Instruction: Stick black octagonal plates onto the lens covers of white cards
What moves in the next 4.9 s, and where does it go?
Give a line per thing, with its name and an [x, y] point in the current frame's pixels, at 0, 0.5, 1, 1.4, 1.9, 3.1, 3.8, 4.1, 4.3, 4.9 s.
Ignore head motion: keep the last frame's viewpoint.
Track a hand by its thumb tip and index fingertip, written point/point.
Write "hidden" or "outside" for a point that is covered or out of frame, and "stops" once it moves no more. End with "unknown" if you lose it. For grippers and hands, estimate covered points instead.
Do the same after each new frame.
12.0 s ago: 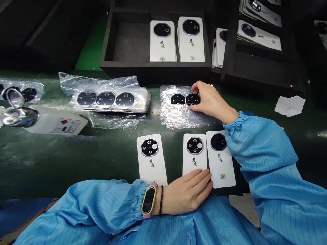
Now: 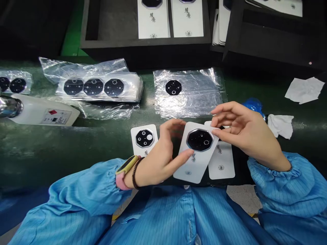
white card with octagonal lens cover: [196, 153] [192, 157] [192, 159] [192, 158] [192, 162] [198, 158] [202, 157] [203, 158] [203, 157] [211, 153]
black octagonal plate: [200, 140] [198, 141] [197, 143] [197, 141] [198, 143] [201, 149] [204, 160] [204, 160] [204, 160] [211, 156]
left hand: [190, 147]/[188, 122] [193, 154]/[199, 132] [193, 153]/[200, 134] [193, 152]/[199, 130] [195, 159]/[198, 136] [193, 157]/[198, 149] [193, 158]/[205, 159] [192, 158]/[207, 159] [193, 156]/[208, 159] [208, 158]/[218, 161]
right hand: [209, 129]/[209, 114] [207, 137]/[200, 134] [206, 140]/[198, 134] [204, 137]/[199, 137] [199, 143]/[199, 141] [206, 139]/[199, 147] [204, 156]/[196, 162] [206, 157]/[196, 166] [204, 153]/[196, 164] [215, 160]/[204, 161]

